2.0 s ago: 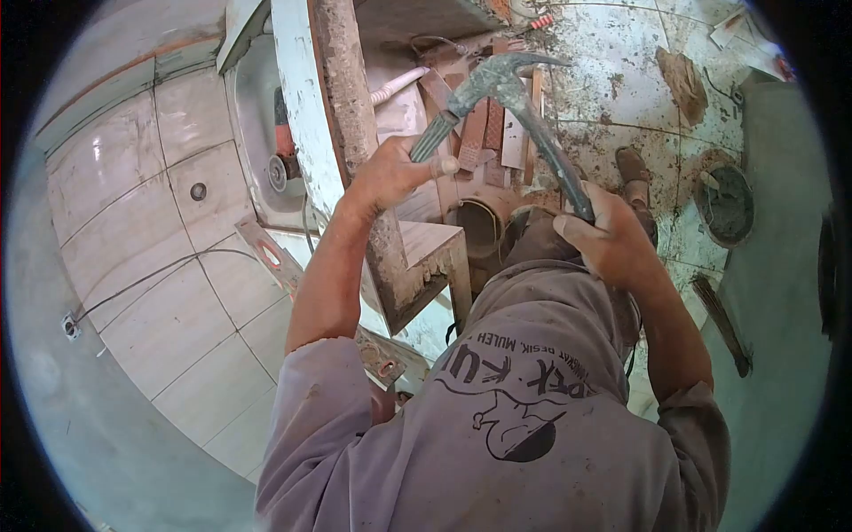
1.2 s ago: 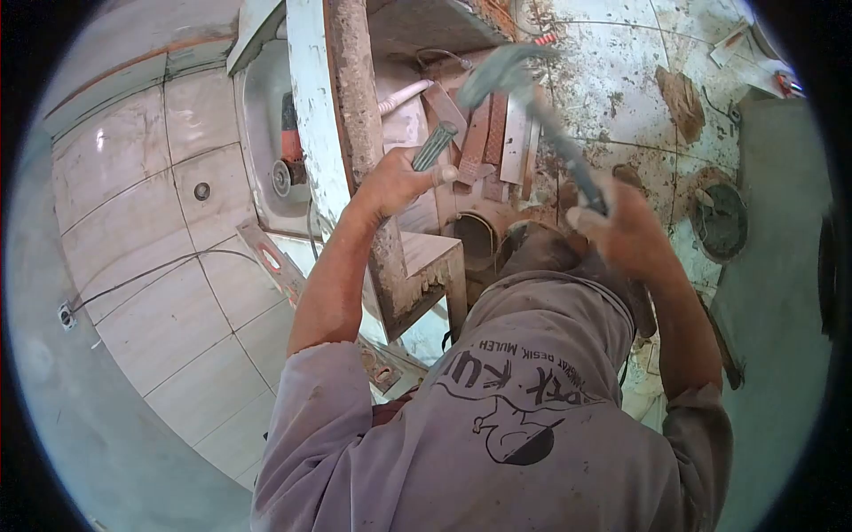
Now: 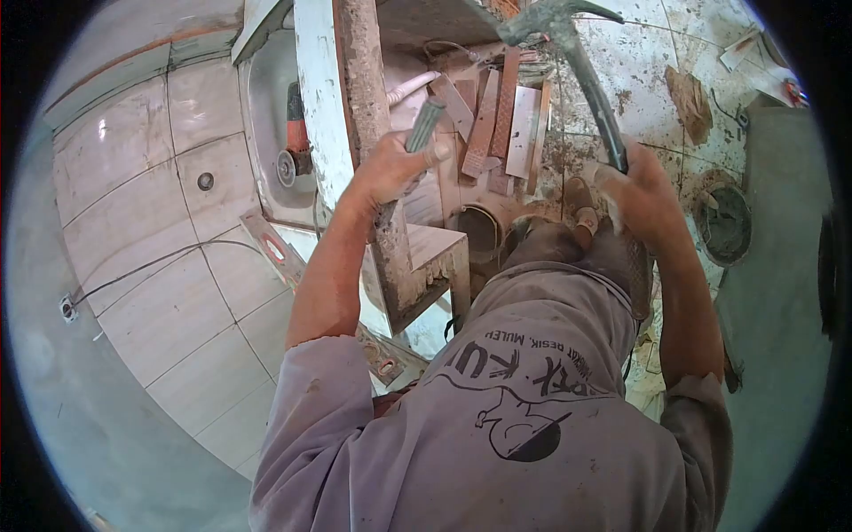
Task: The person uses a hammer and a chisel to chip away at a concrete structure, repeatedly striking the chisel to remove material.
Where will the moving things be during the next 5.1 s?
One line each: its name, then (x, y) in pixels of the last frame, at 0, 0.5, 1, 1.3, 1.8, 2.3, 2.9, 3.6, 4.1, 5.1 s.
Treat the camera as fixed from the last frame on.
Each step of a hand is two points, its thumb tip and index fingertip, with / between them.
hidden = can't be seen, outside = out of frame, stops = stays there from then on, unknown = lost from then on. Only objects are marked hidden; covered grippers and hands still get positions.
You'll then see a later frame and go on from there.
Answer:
claw hammer: (599, 106) (612, 117) (606, 120) (602, 99) (637, 118) (642, 139) (657, 138) (617, 82) (532, 130) (561, 75)
chisel with ribbed green handle: (413, 148) (410, 154) (402, 160) (402, 165) (402, 174) (403, 176) (399, 177) (400, 168) (404, 161) (401, 160)
left hand: (449, 149)/(423, 168) (451, 161)/(432, 170) (441, 165)/(415, 178) (444, 167)/(424, 178) (449, 175)/(427, 183) (442, 178)/(414, 190) (441, 181)/(414, 190) (445, 172)/(427, 183) (443, 160)/(420, 175) (438, 159)/(415, 180)
right hand: (596, 174)/(606, 176) (589, 184)/(594, 186) (580, 197)/(584, 181) (577, 173)/(588, 171) (592, 175)/(603, 180) (592, 192)/(606, 198) (603, 212)/(610, 184) (594, 164)/(604, 163) (555, 187)/(564, 164) (563, 133)/(572, 131)

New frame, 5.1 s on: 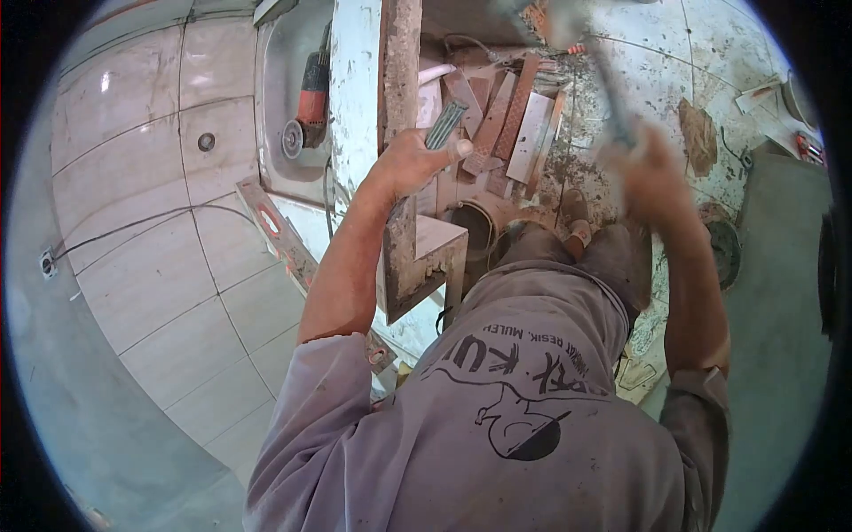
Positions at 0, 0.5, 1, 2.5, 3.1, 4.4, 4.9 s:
claw hammer: (611, 96) (574, 119) (564, 132) (553, 125) (596, 91) (561, 137) (595, 138)
chisel with ribbed green handle: (431, 146) (433, 148) (427, 149) (431, 148) (431, 156) (428, 155) (441, 178)
left hand: (472, 151)/(441, 169) (467, 149)/(440, 161) (466, 152)/(435, 166) (460, 155)/(437, 163) (460, 162)/(435, 168) (458, 160)/(431, 163) (467, 185)/(440, 182)
right hand: (604, 150)/(610, 150) (589, 179)/(597, 173) (583, 168)/(597, 165) (572, 179)/(587, 183) (578, 150)/(582, 147) (574, 186)/(588, 184) (594, 199)/(600, 197)

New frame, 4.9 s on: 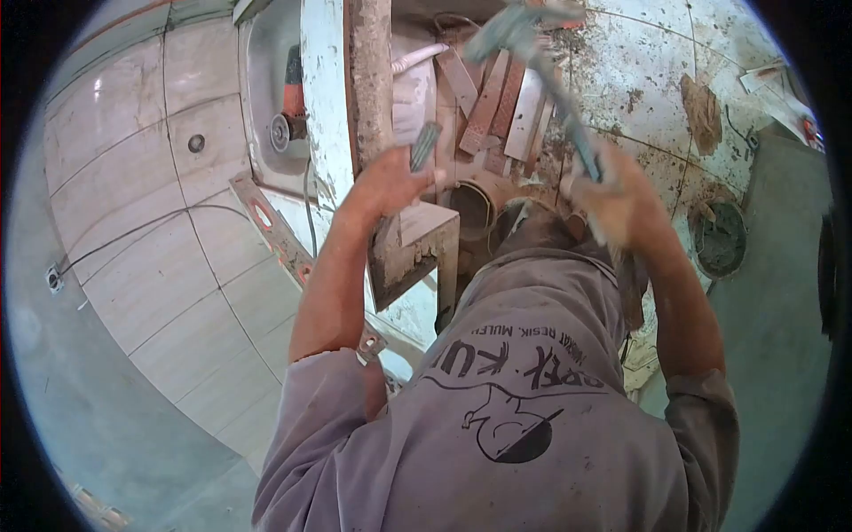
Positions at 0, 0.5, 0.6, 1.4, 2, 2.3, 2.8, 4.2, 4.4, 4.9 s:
claw hammer: (571, 120) (567, 142) (573, 139) (620, 148) (603, 122) (636, 103) (600, 126) (526, 143) (575, 111) (606, 99)
chisel with ribbed green handle: (417, 168) (398, 149) (400, 150) (421, 163) (412, 154) (414, 164) (383, 143) (384, 150) (391, 155) (386, 149)
left hand: (443, 173)/(417, 171) (435, 146)/(413, 154) (435, 146)/(414, 155) (457, 163)/(427, 167) (447, 156)/(419, 163) (450, 161)/(424, 163) (421, 134)/(399, 150) (424, 143)/(395, 161) (435, 149)/(407, 164) (427, 141)/(399, 158)
right hand: (571, 187)/(579, 184) (565, 206)/(568, 196) (569, 205)/(571, 194) (594, 221)/(601, 220) (582, 178)/(585, 178) (602, 151)/(610, 161) (589, 190)/(595, 185) (547, 178)/(557, 175) (557, 189)/(569, 189) (572, 162)/(583, 162)

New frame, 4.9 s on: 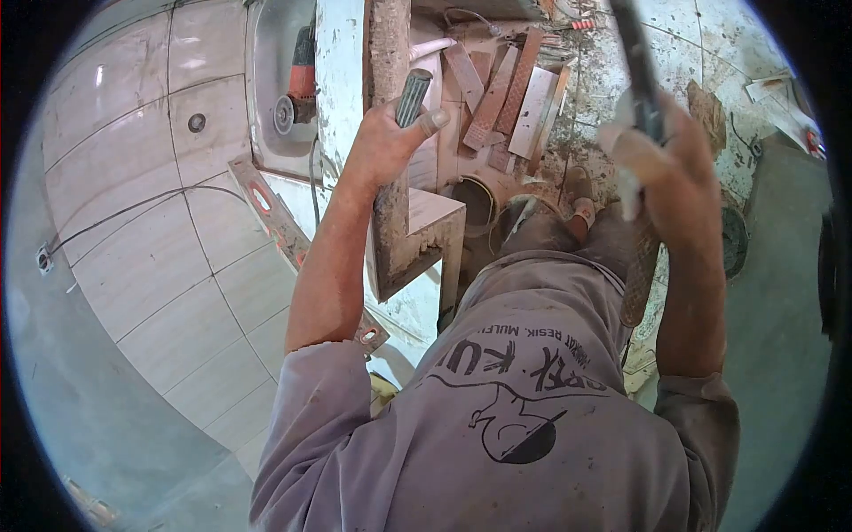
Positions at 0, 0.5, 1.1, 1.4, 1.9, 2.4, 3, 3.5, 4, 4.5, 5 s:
claw hammer: (643, 80) (610, 80) (612, 103) (609, 108) (620, 88) (537, 130) (643, 69) (540, 126) (582, 111) (699, 104) (671, 164)
chisel with ribbed green handle: (403, 124) (411, 133) (408, 128) (415, 131) (418, 132) (421, 136) (410, 137) (405, 139) (420, 152) (416, 165) (465, 167)
left hand: (450, 116)/(415, 135) (454, 127)/(423, 145) (452, 120)/(419, 143) (457, 126)/(425, 146) (460, 129)/(430, 147) (464, 134)/(428, 152) (451, 133)/(424, 144) (448, 132)/(419, 148) (465, 148)/(435, 157) (460, 161)/(438, 162) (506, 167)/(486, 135)
right hand: (610, 139)/(618, 141) (601, 145)/(609, 144) (603, 170)/(606, 166) (597, 171)/(603, 170) (597, 153)/(607, 157) (574, 180)/(584, 178) (605, 139)/(613, 139) (565, 181)/(568, 170) (595, 192)/(596, 180) (633, 191)/(631, 179) (652, 214)/(653, 203)

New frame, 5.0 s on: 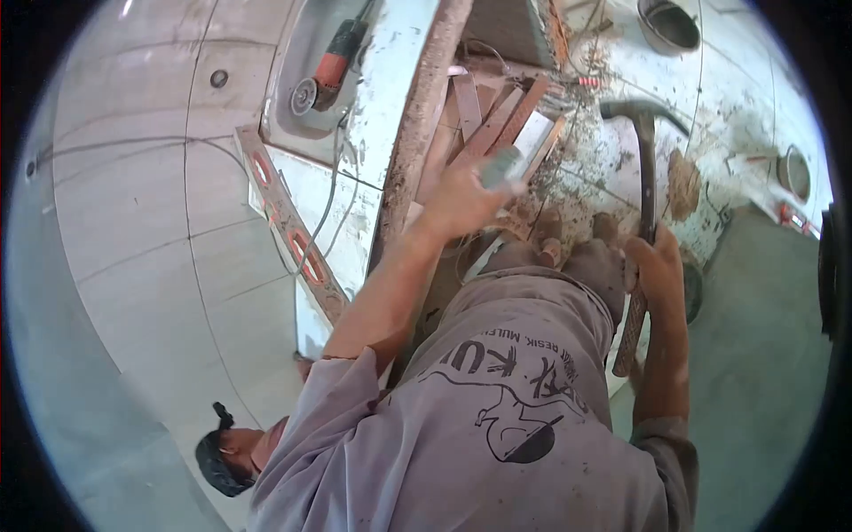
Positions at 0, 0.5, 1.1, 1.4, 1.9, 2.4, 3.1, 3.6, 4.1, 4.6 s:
claw hammer: (648, 206) (651, 263) (682, 267) (673, 251) (674, 242) (688, 277) (717, 280) (778, 188) (781, 176) hidden
chisel with ribbed green handle: (487, 178) (491, 242) (502, 252) (509, 244) (497, 246) (538, 231) (602, 13) outside outside hidden
left hand: (524, 184)/(508, 157) (515, 250)/(504, 235) (527, 259)/(513, 244) (528, 253)/(518, 238) (519, 252)/(505, 238) (558, 244)/(545, 233) (577, 150)/(564, 151) outside (708, 1)/outside unknown
right hand: (628, 241)/(629, 234) (650, 291)/(645, 288) (672, 278)/(676, 279) (671, 271)/(673, 272) (671, 263)/(675, 262) (684, 299)/(687, 300) (713, 305)/(711, 309) (773, 193)/(765, 200) (779, 176)/(771, 182) unknown

